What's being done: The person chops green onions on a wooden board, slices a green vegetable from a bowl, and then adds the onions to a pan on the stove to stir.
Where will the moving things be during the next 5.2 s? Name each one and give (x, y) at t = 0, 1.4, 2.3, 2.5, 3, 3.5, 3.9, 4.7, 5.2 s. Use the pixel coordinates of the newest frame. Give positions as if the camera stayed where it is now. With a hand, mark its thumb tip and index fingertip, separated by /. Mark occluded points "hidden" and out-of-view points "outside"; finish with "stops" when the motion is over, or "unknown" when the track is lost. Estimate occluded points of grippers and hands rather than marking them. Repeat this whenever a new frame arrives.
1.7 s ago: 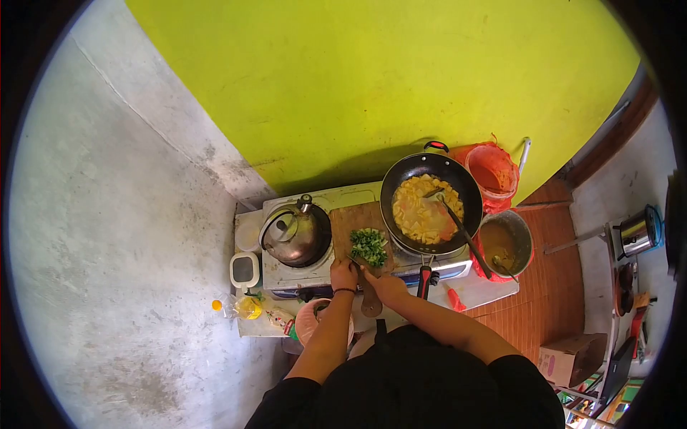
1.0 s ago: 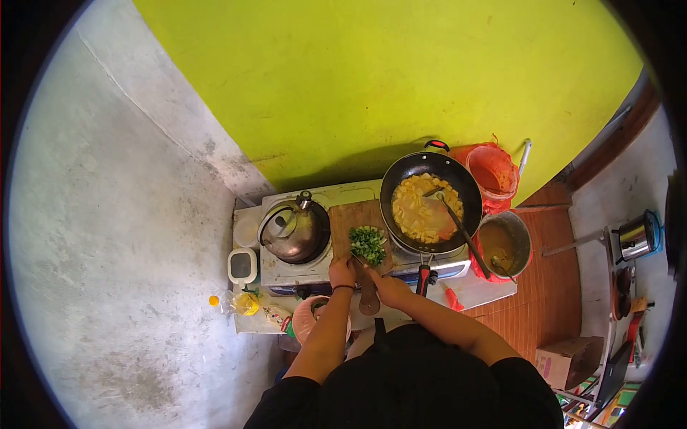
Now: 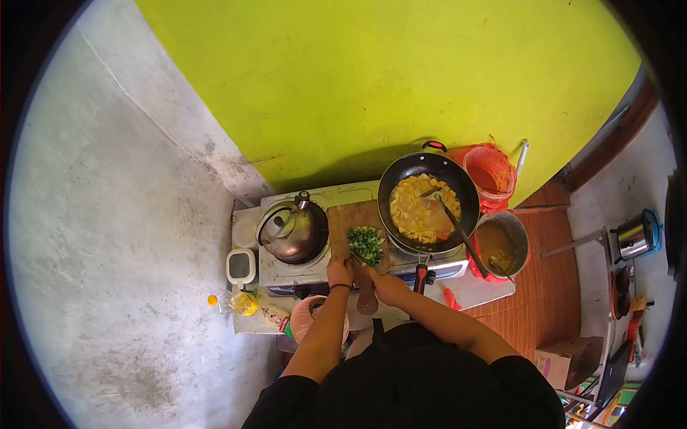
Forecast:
kitchen knife: (361, 262) (360, 264) (358, 267) (358, 265) (361, 263) (360, 264) (348, 279) (335, 319) (344, 315)
left hand: (348, 261)/(348, 258) (348, 259)/(346, 257) (347, 260)/(343, 260) (347, 261)/(343, 260) (346, 258)/(343, 257) (345, 263)/(341, 255) (330, 277)/(327, 273) (335, 321)/(335, 319) (330, 318)/(327, 313)
right hand: (379, 289)/(367, 264) (380, 289)/(368, 267) (378, 290)/(366, 268) (379, 290)/(364, 266) (379, 287)/(368, 263) (376, 290)/(368, 265) (366, 303)/(355, 279) (359, 335)/(342, 316) (364, 332)/(349, 311)

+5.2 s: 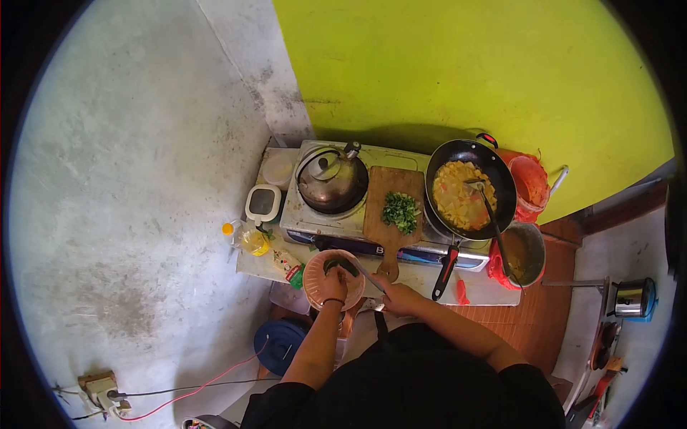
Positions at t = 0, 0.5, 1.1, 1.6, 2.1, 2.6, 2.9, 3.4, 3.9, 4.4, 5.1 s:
kitchen knife: (368, 276) (368, 272) (371, 262) (395, 239) (401, 235) (394, 232) (394, 226) stops
pale green onion stalk: hidden (333, 268) (342, 261) (371, 228) (383, 225) stops
left hand: (343, 278)/(342, 272) (335, 268)/(334, 266) (343, 263)/(342, 260) (369, 233)/(367, 226) (383, 227)/(384, 221) (380, 227)/(380, 223) (378, 231)/(380, 225) (380, 227)/(381, 223) (378, 225)/(377, 222) (380, 223)/(381, 219) (378, 229)/(380, 222)
right hand: (384, 298)/(374, 273) (384, 292)/(372, 267) (387, 286)/(380, 260) (405, 268)/(401, 240) (410, 265)/(407, 236) (403, 265)/(399, 236) (404, 261)/(401, 232) (406, 265)/(401, 234) (406, 262)/(402, 231) (404, 264)/(404, 240) (406, 260)/(403, 232)

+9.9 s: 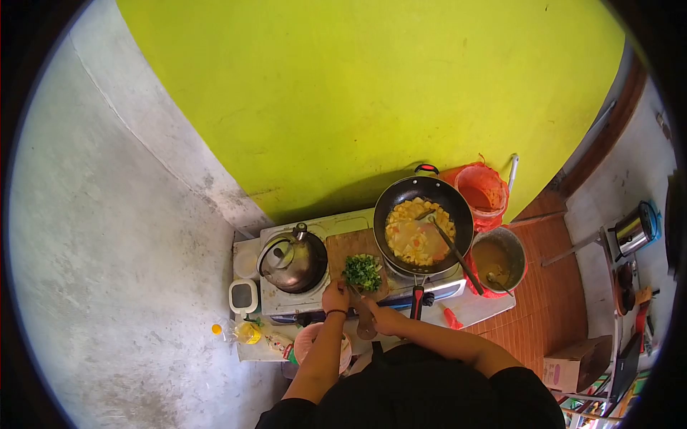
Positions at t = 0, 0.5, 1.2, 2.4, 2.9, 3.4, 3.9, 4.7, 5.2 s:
kitchen knife: (356, 293) (369, 292) (367, 309) (342, 352) (334, 342) (348, 312) (352, 295) stops
leafy green onion stalk: hidden hidden (337, 340) (326, 336) (318, 336) (334, 304) (339, 295) (342, 288) (341, 288)
left hand: (344, 287)/(342, 283) (346, 289)/(343, 282) (327, 312)/(323, 305) (337, 343)/(334, 340) (321, 340)/(316, 333) (335, 305)/(332, 300) (335, 300)/(331, 298) (342, 290)/(342, 284) (342, 288)/(341, 284)
right hand: (374, 324)/(365, 297) (382, 321)/(375, 293) (374, 332)/(371, 306) (357, 366)/(346, 348) (351, 359)/(335, 336) (359, 335)/(353, 308) (369, 322)/(359, 296) (369, 322)/(361, 294) (369, 316)/(358, 292)

